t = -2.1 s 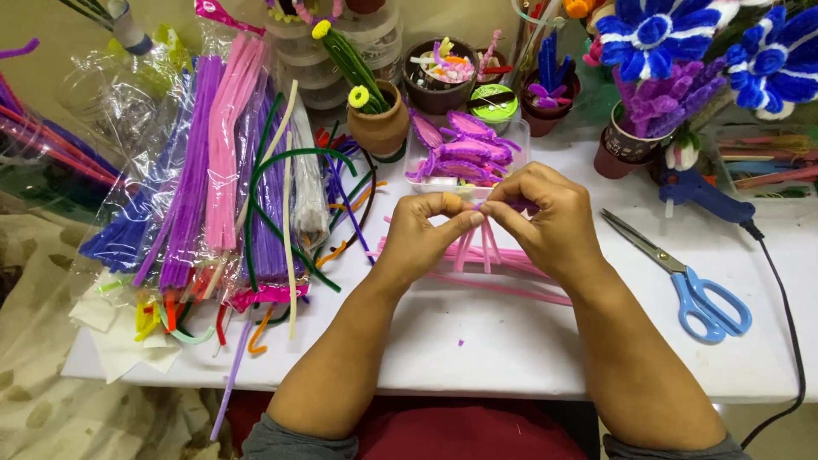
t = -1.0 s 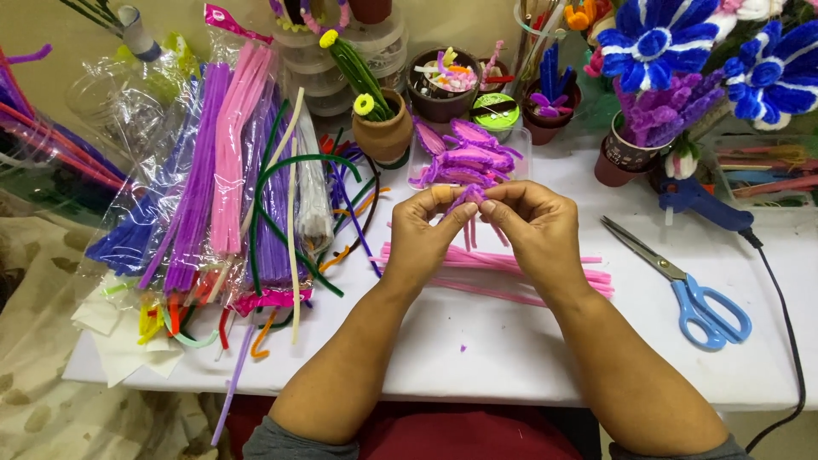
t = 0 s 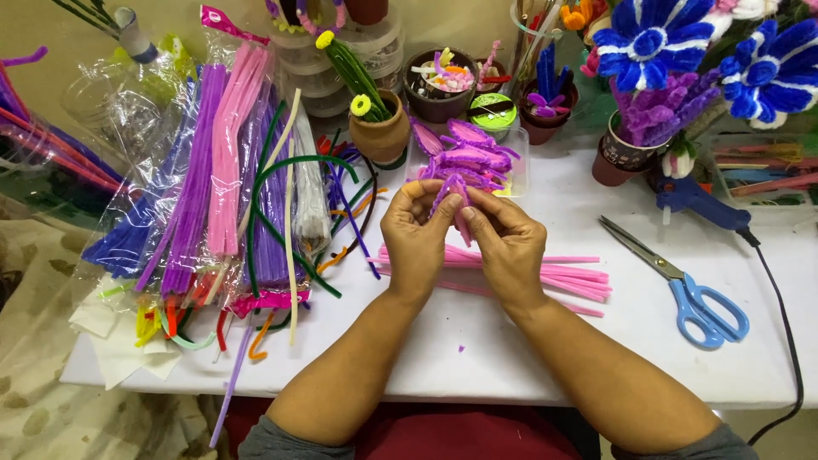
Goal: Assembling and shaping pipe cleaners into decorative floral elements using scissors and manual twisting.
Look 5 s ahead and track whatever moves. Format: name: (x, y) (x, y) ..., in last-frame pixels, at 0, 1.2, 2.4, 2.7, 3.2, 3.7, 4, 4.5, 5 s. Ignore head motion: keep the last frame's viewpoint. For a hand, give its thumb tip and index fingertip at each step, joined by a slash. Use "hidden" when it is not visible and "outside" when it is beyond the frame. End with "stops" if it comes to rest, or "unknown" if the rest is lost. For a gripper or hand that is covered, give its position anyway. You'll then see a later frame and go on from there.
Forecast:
pink and purple pipe cleaner petal: (454, 197) (456, 201) (454, 199) (448, 194) (448, 191) (453, 185) (433, 176) (490, 198) (487, 194)
left hand: (455, 195)/(442, 182) (456, 195)/(445, 185) (458, 191)/(450, 186) (446, 185)/(439, 183) (449, 184)/(442, 180) (466, 196)/(478, 217) (445, 189)/(459, 196) (486, 216)/(492, 225) (486, 213)/(493, 223)
right hand: (464, 210)/(466, 189) (456, 218)/(464, 190) (469, 207)/(468, 179) (465, 208)/(469, 198) (464, 211)/(469, 199) (465, 211)/(470, 205) (465, 207)/(464, 196) (494, 187)/(498, 183) (488, 193)/(491, 183)

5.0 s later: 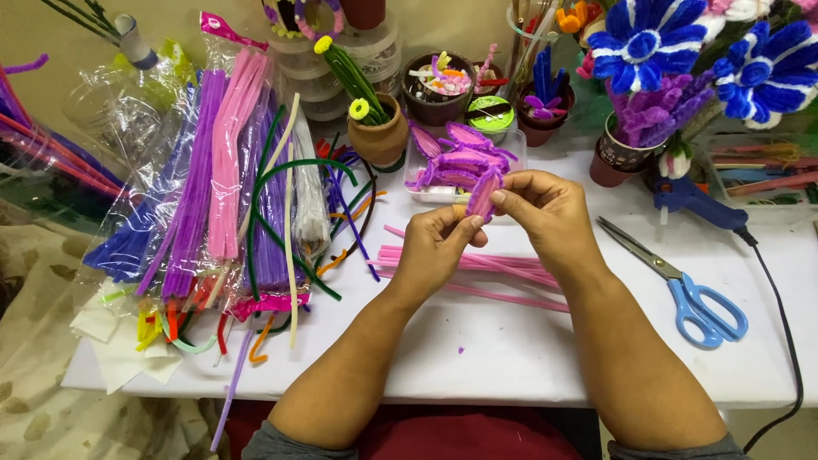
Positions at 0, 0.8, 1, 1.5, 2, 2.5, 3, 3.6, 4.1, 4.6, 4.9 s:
pink and purple pipe cleaner petal: (483, 195) (485, 202) (485, 202) (490, 212) (445, 188) (441, 186) (450, 189) (451, 190) (457, 185) (458, 190) (452, 197)
left hand: (482, 214)/(489, 224) (484, 221)/(487, 233) (483, 221)/(486, 231) (486, 228)/(489, 237) (459, 192)/(467, 204) (455, 193)/(464, 209) (461, 201)/(468, 215) (460, 198)/(466, 221) (463, 197)/(470, 207) (464, 204)/(467, 206) (477, 215)/(471, 203)
right hand: (484, 194)/(487, 184) (484, 190)/(491, 186) (488, 193)/(493, 188) (479, 204)/(485, 195) (462, 212)/(473, 196) (450, 216)/(458, 206) (455, 215)/(456, 210) (453, 213)/(452, 213) (464, 205)/(459, 211) (461, 210)/(456, 213) (468, 212)/(468, 216)

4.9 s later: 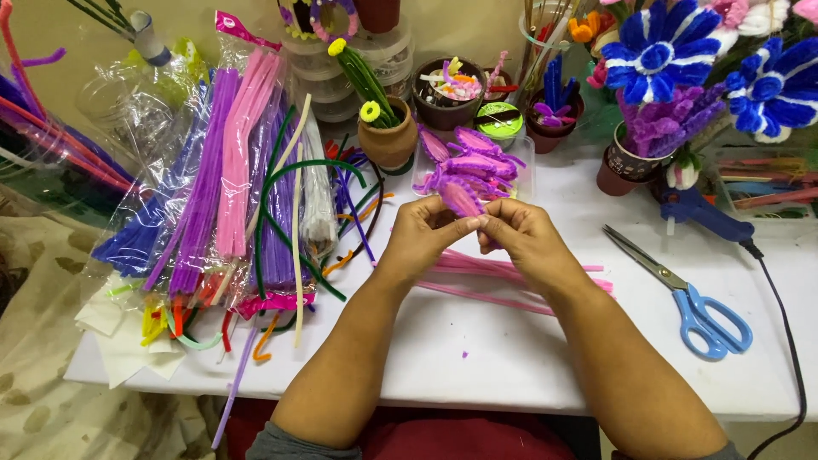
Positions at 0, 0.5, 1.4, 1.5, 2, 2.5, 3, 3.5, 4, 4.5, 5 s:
pink and purple pipe cleaner petal: (461, 202) (453, 214) (440, 207) (449, 202) (456, 200) (455, 197) (448, 201) (450, 203) (453, 200) (448, 226) (440, 237)
left hand: (486, 221)/(480, 209) (483, 220)/(473, 223) (471, 203)/(464, 212) (458, 192)/(453, 202) (455, 196)/(451, 198) (454, 197)/(452, 202) (447, 204)/(449, 201) (448, 207)/(452, 199) (446, 199)/(449, 194) (446, 198)/(456, 213) (464, 235)/(465, 236)
right hand: (477, 218)/(476, 221) (479, 228)/(474, 230) (474, 214)/(472, 211) (480, 208)/(480, 207) (487, 201)/(487, 202) (486, 203)/(486, 203) (481, 207)/(480, 213) (483, 206)/(483, 211) (484, 205)/(486, 209) (476, 218)/(478, 220) (467, 228)/(467, 230)

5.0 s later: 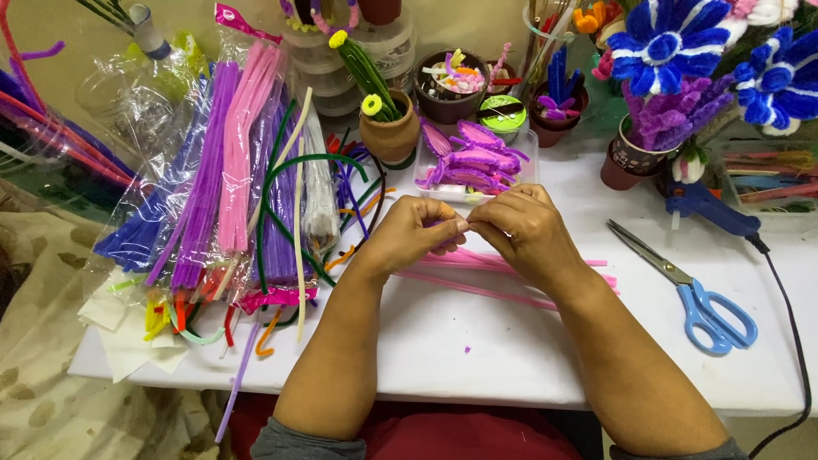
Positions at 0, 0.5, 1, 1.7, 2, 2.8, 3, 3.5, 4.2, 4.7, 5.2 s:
pink and purple pipe cleaner petal: (442, 230) (444, 228) (455, 208) (461, 216) (480, 263) (473, 262) (472, 270) (463, 260) (471, 256) (447, 210) (471, 277)
left hand: (466, 228)/(467, 229) (466, 232)/(468, 231) (461, 207)/(465, 213) (471, 216)/(476, 222) (489, 270)/(495, 273) (477, 265)/(485, 269) (476, 273)/(487, 278) (465, 262)/(465, 269) (484, 259)/(483, 268) (466, 207)/(470, 214) (482, 282)/(479, 289)
right hand: (469, 221)/(469, 222) (472, 223)/(472, 225) (490, 207)/(504, 179) (493, 214)/(491, 213) (503, 235)/(502, 239) (488, 261)/(496, 265) (481, 273)/(488, 275) (476, 240)/(479, 244) (477, 251)/(481, 255) (469, 207)/(478, 215) (484, 285)/(489, 285)

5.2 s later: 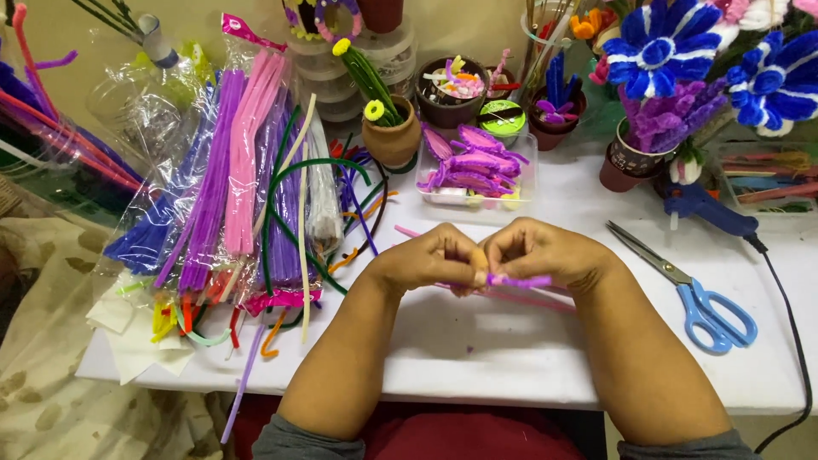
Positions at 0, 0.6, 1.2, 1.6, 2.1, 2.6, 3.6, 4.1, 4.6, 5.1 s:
pink and purple pipe cleaner petal: (476, 276) (453, 218) (461, 218) (464, 237) (480, 226) (474, 212) (468, 215) (488, 183) (457, 183) (485, 195)
left hand: (486, 280)/(483, 287) (475, 210)/(479, 217) (480, 205)/(486, 212) (483, 219)/(484, 224) (491, 205)/(501, 212) (495, 210)/(492, 207) (487, 208)/(490, 200) (465, 191)/(469, 200) (479, 196)/(474, 212) (499, 214)/(495, 209)
right hand: (488, 283)/(493, 283) (477, 199)/(479, 213) (484, 203)/(490, 202) (485, 210)/(484, 212) (495, 198)/(495, 208) (486, 197)/(490, 211) (485, 201)/(485, 211) (509, 190)/(509, 191) (470, 214)/(473, 217) (493, 196)/(494, 192)

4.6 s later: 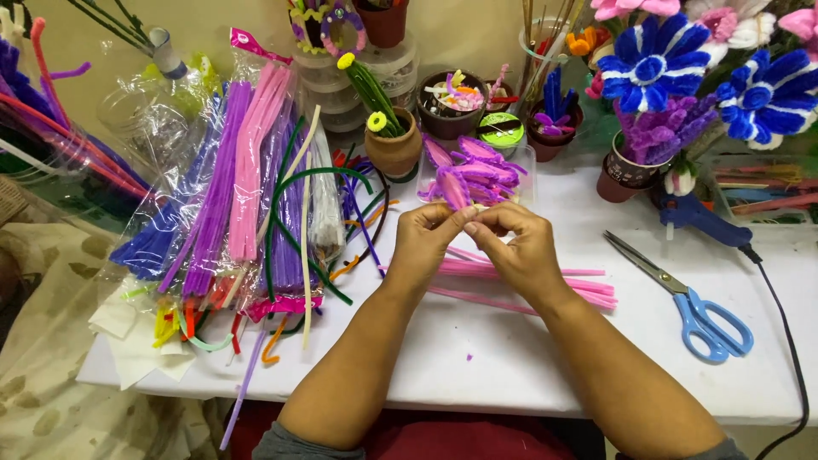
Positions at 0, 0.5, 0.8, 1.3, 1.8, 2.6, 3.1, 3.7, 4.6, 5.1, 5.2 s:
pink and purple pipe cleaner petal: (456, 194) (483, 207) (489, 208) (486, 213) (486, 213) (496, 215) (494, 212) (496, 211) (499, 210) (504, 201) (500, 198)
left hand: (478, 208)/(472, 223) (497, 225)/(493, 220) (494, 222)/(489, 215) (488, 231)/(490, 227) (488, 230)/(488, 229) (490, 225)/(493, 227) (491, 225)/(489, 225) (491, 230)/(493, 241) (488, 228)/(490, 238) (489, 223)/(496, 230) (489, 220)/(495, 229)
right hand: (469, 224)/(472, 228) (492, 208)/(492, 203) (491, 215)/(487, 212) (491, 222)/(490, 224) (491, 217)/(492, 220) (500, 218)/(495, 217) (491, 209)/(490, 211) (481, 210)/(492, 211) (490, 201)/(500, 205) (480, 209)/(487, 216) (481, 207)/(488, 215)

